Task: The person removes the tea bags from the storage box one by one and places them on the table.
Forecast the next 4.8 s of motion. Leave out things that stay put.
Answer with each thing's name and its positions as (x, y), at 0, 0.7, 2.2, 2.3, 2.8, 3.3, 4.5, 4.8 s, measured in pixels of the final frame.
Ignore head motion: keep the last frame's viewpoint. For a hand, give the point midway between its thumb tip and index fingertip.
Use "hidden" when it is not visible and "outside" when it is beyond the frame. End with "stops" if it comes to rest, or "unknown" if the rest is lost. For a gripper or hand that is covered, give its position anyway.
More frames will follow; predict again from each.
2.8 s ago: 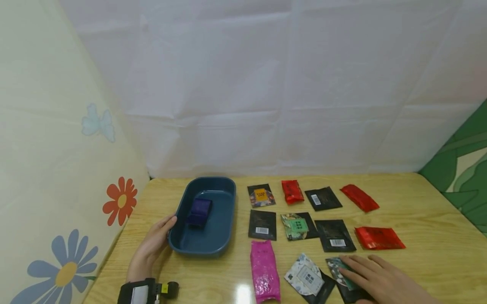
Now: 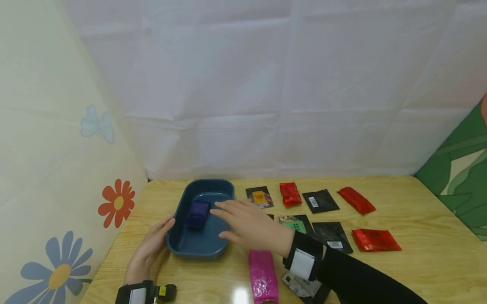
dark purple tea bag packet: (198, 214) (198, 214) hidden hidden hidden hidden (221, 209) (233, 214)
right hand: (225, 224) (205, 212) (206, 228) (207, 225) (205, 219) (207, 201) (243, 210) (259, 221)

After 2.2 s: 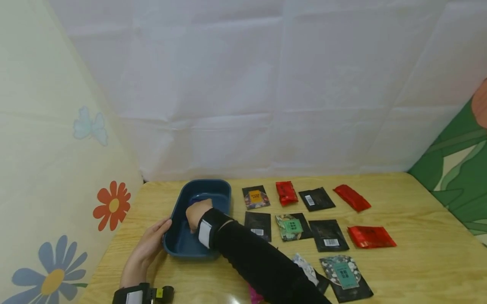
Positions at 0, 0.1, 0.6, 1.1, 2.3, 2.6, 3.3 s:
dark purple tea bag packet: hidden hidden hidden hidden (217, 209) (229, 214) (266, 228)
right hand: (203, 228) (204, 226) (202, 219) (204, 202) (240, 210) (256, 220) (292, 235)

